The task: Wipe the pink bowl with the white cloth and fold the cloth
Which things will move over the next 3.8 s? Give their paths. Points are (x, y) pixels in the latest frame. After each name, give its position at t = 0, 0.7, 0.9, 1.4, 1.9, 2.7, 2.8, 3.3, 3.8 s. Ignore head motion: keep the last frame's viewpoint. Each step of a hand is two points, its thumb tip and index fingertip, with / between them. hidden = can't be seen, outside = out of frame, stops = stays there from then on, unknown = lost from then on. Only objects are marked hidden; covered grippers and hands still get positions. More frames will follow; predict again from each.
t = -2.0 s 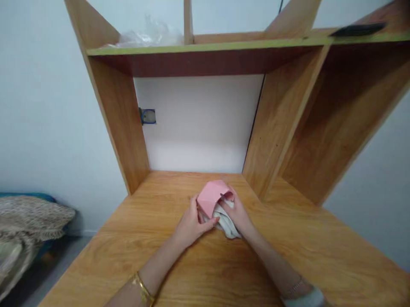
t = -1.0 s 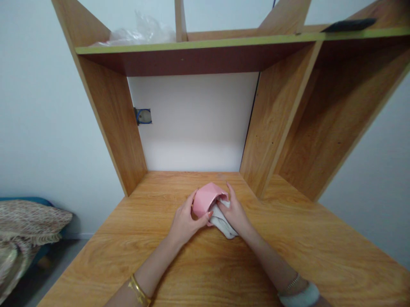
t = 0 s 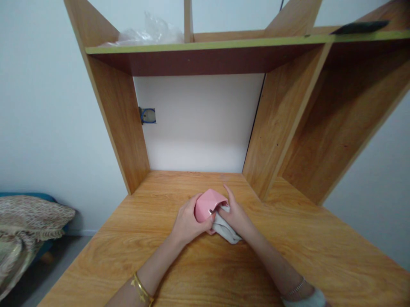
pink faceted bowl: (210, 206) (216, 197) (211, 198) (211, 205) (215, 198) (210, 205) (211, 203) (213, 197) (209, 205)
left hand: (212, 217)/(204, 194) (218, 220)/(205, 196) (214, 216)/(203, 197) (215, 221)/(206, 199) (219, 222)/(207, 203) (211, 216)/(204, 197) (210, 213)/(202, 192) (215, 215)/(204, 192) (209, 215)/(200, 195)
right hand: (218, 206)/(224, 185) (220, 197)/(230, 182) (220, 198)/(233, 181) (220, 204)/(228, 182) (220, 197)/(234, 181) (218, 205)/(225, 184) (221, 202)/(228, 183) (217, 201)/(229, 184) (217, 205)/(224, 185)

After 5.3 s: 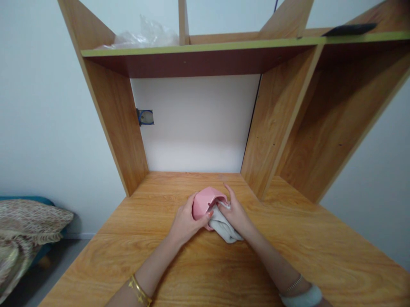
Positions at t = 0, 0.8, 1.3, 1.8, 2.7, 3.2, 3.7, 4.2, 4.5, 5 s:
pink faceted bowl: (209, 204) (211, 197) (209, 207) (213, 194) (209, 203) (195, 199) (188, 196) (190, 196) (196, 193) (212, 197)
white cloth: (224, 226) (223, 226) (223, 232) (221, 223) (224, 227) (219, 223) (216, 226) (210, 237) stops
left hand: (210, 213)/(201, 194) (211, 215)/(202, 199) (210, 219)/(201, 198) (212, 214)/(199, 191) (210, 217)/(202, 199) (191, 198)/(190, 200) (178, 192)/(180, 207) (180, 193)/(181, 208) (190, 194)/(188, 201) (210, 210)/(204, 201)
right hand: (219, 203)/(224, 184) (212, 202)/(222, 185) (214, 208)/(220, 186) (218, 198)/(223, 184) (216, 203)/(225, 183) (213, 205)/(222, 186) (221, 197)/(218, 197) (211, 206)/(210, 215) (216, 199)/(216, 193) (226, 201)/(221, 190)

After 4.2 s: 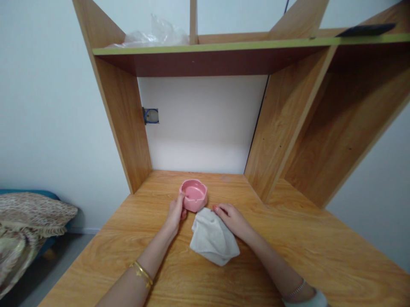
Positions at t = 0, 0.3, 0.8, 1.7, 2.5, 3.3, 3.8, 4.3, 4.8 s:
pink faceted bowl: (193, 195) (200, 193) (216, 197) (244, 196) stops
white cloth: (213, 237) (214, 240) (214, 240) (214, 240) (214, 238) (216, 223) (220, 222) (222, 225) (234, 228)
left hand: (184, 192)/(184, 207) (194, 194)/(191, 201) (214, 210)/(208, 202) (204, 208)/(205, 215) (200, 229)/(203, 226) (204, 207)/(202, 206) (207, 218)/(203, 196) (206, 226)/(208, 203) (205, 216)/(206, 203)
right hand: (215, 207)/(213, 215) (220, 200)/(219, 193) (230, 203)/(225, 191) (257, 196)/(256, 190) (224, 218)/(208, 214) (225, 211)/(228, 218) (227, 207)/(227, 210) (233, 212)/(231, 208) (243, 221)/(254, 225)

